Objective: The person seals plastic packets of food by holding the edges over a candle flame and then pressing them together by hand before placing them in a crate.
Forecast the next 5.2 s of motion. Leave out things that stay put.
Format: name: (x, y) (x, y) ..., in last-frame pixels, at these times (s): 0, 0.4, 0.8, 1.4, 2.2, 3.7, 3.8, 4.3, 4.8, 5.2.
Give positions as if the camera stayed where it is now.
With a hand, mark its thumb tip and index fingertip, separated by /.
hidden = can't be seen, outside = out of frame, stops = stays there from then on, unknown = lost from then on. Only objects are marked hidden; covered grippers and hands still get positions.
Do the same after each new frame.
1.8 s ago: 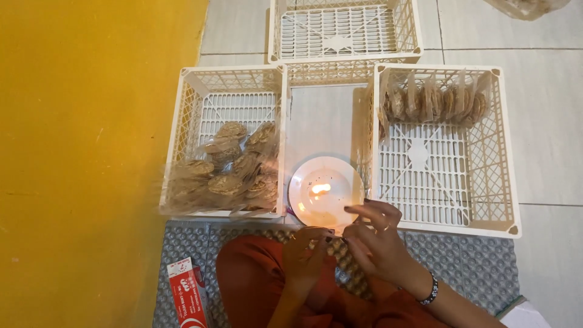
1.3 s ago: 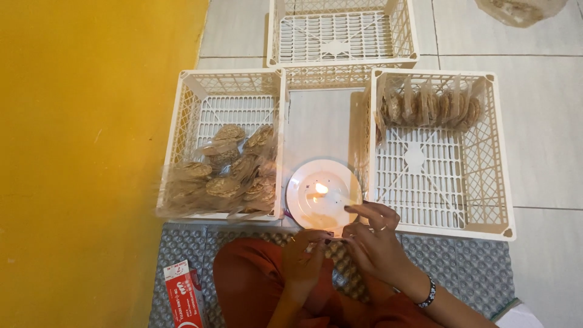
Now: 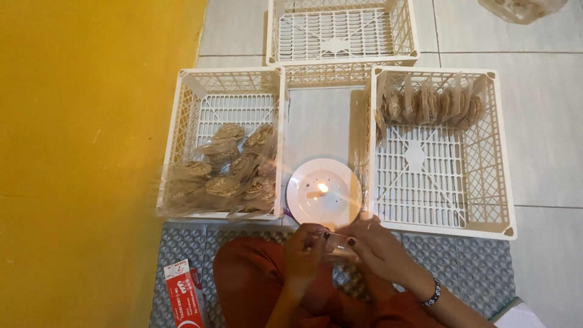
clear plastic packet of round crackers: (337, 248) (333, 243) (328, 239) (324, 223) (326, 220) (331, 225) (331, 227) (329, 237) stops
left hand: (325, 241)/(325, 233) (324, 234)/(328, 228) (319, 215)/(322, 215) (312, 199)/(317, 199) (313, 197)/(316, 197) (322, 199)/(326, 198) (322, 200)/(326, 199) (322, 240)/(322, 222) (330, 249)/(327, 239) (338, 261)/(329, 228)
right hand: (354, 242)/(340, 235) (353, 235)/(343, 237) (340, 218)/(337, 227) (334, 201)/(332, 211) (338, 197)/(333, 206) (344, 206)/(338, 214) (345, 208)/(339, 215) (341, 234)/(337, 230) (345, 250)/(340, 243) (348, 250)/(342, 243)

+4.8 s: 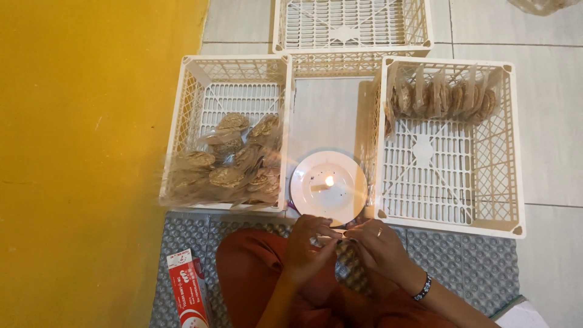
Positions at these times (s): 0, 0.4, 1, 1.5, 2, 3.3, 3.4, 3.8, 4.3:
clear plastic packet of round crackers: (337, 237) (337, 234) (334, 231) (332, 217) (334, 206) (336, 204) (336, 204) (334, 206) (336, 218)
left hand: (335, 241)/(334, 232) (345, 255)/(336, 221) (320, 224)/(324, 219) (317, 201)/(321, 205) (319, 190)/(322, 190) (319, 188)/(322, 189) (319, 188)/(322, 189) (319, 190)/(321, 191) (329, 229)/(317, 205)
right hand: (352, 243)/(347, 236) (354, 244)/(349, 236) (351, 229)/(343, 229) (343, 209)/(341, 211) (344, 191)/(344, 196) (344, 191)/(343, 197) (344, 191)/(343, 197) (345, 191)/(343, 200) (353, 217)/(350, 214)

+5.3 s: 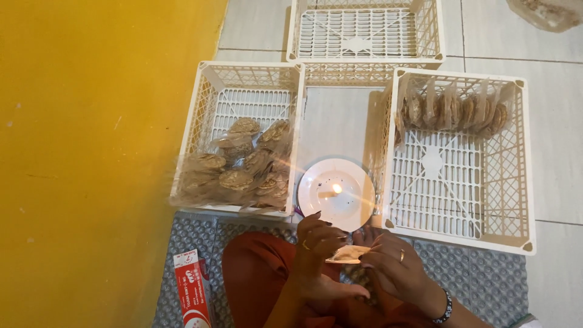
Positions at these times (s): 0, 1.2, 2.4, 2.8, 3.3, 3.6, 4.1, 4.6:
clear plastic packet of round crackers: (350, 254) (345, 254) (337, 237) (340, 225) (341, 219) (341, 218) (341, 216) (338, 214)
left hand: (371, 290)/(348, 243) (334, 250)/(336, 245) (331, 218)/(335, 216) (331, 204)/(334, 205) (335, 201)/(336, 202) (334, 199)/(335, 197) (335, 198)/(335, 196) (332, 194)/(327, 193)
right hand: (364, 263)/(362, 260) (359, 256)/(357, 253) (343, 224)/(333, 229) (347, 213)/(341, 221) (349, 208)/(350, 215) (346, 211)/(347, 218) (350, 210)/(346, 213) (350, 206)/(346, 210)

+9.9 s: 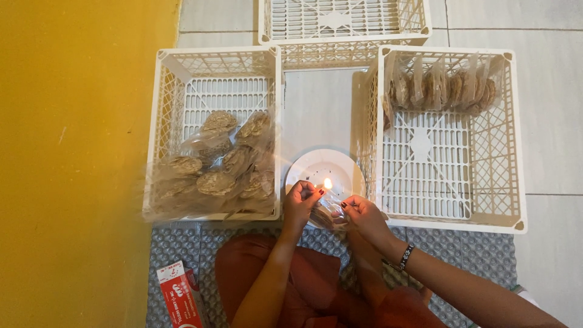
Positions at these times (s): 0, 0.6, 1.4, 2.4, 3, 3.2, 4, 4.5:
clear plastic packet of round crackers: (328, 211) (326, 209) (324, 209) (322, 206) (327, 227) (335, 245) (354, 303) (353, 302)
left hand: (322, 191)/(313, 191) (320, 189)/(312, 190) (316, 188)/(309, 189) (314, 186)/(306, 189) (308, 229)/(307, 207) (320, 251)/(316, 233) (348, 326)/(339, 314) (341, 319)/(339, 314)
right hand: (339, 205)/(335, 209) (338, 203)/(336, 209) (334, 202)/(332, 207) (328, 201)/(330, 207) (341, 230)/(344, 227) (351, 258)/(351, 254) (372, 313)/(376, 314) (372, 311)/(376, 313)

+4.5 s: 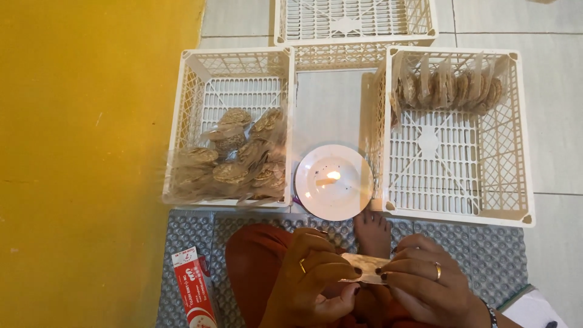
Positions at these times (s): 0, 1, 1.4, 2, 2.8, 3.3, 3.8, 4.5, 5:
clear plastic packet of round crackers: (364, 269) (361, 265) (362, 264) (362, 264) (361, 261) (360, 263) (356, 262) (343, 236) (330, 218)
left hand: (353, 283)/(352, 273) (360, 296)/(339, 269) (355, 280)/(347, 275) (351, 281)/(342, 273) (361, 308)/(327, 256) (362, 296)/(342, 259) (360, 305)/(342, 256) (330, 221)/(334, 221) (316, 197)/(318, 198)
right hand: (382, 281)/(386, 282) (381, 282)/(383, 281) (378, 281)/(382, 282) (381, 279)/(385, 280) (380, 275)/(383, 276) (377, 277)/(381, 277) (376, 274)/(377, 273) (358, 228)/(354, 229) (338, 206)/(337, 209)

